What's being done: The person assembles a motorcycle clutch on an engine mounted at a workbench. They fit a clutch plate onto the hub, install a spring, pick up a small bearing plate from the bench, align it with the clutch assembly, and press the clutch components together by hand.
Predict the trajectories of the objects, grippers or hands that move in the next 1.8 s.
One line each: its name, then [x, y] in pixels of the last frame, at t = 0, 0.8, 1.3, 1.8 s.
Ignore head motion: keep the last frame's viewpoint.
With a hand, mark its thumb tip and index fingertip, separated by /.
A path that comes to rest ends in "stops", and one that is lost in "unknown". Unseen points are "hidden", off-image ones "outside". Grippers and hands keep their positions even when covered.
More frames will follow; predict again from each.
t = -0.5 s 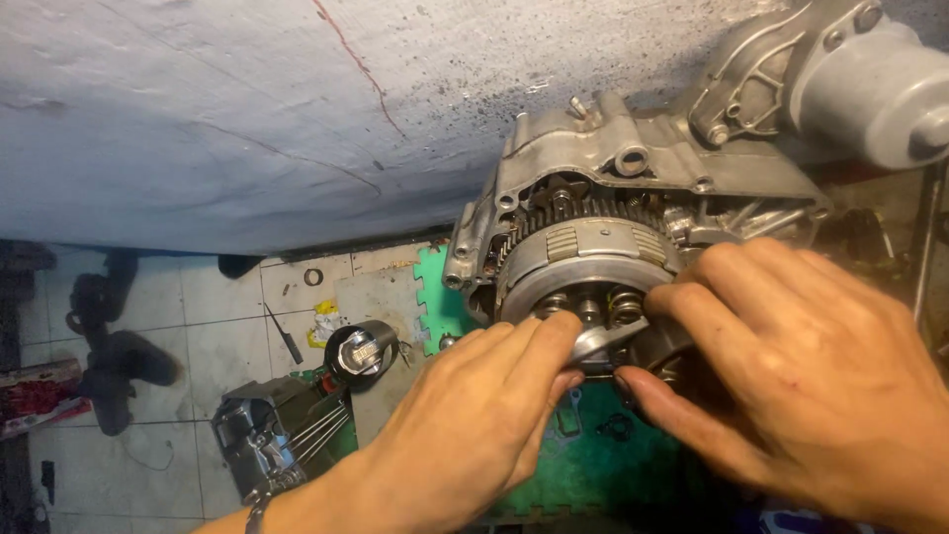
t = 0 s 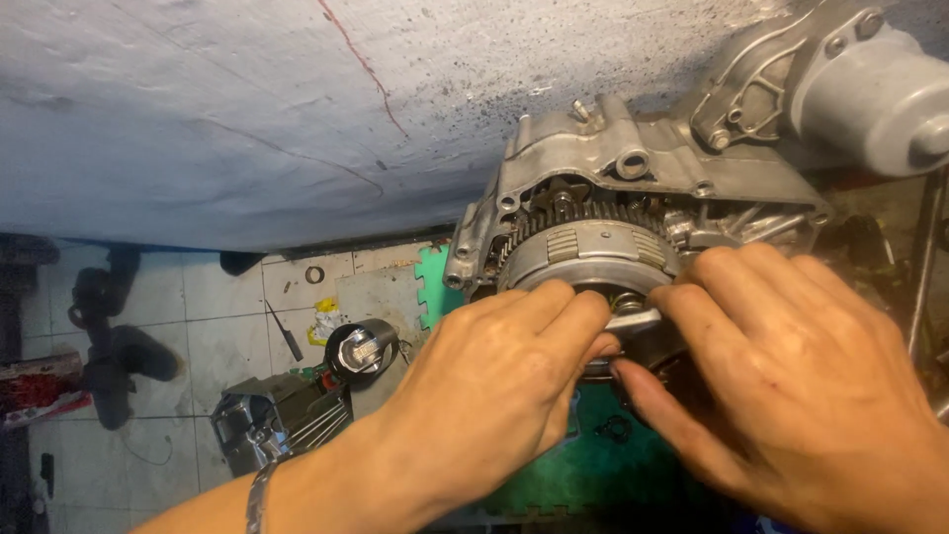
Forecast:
left hand: [597, 356]/[579, 345] [595, 322]/[640, 256] [572, 290]/[662, 255] [587, 264]/[678, 236]
right hand: [634, 374]/[675, 310] [655, 310]/[651, 273] [727, 348]/[746, 281] [729, 349]/[752, 284]

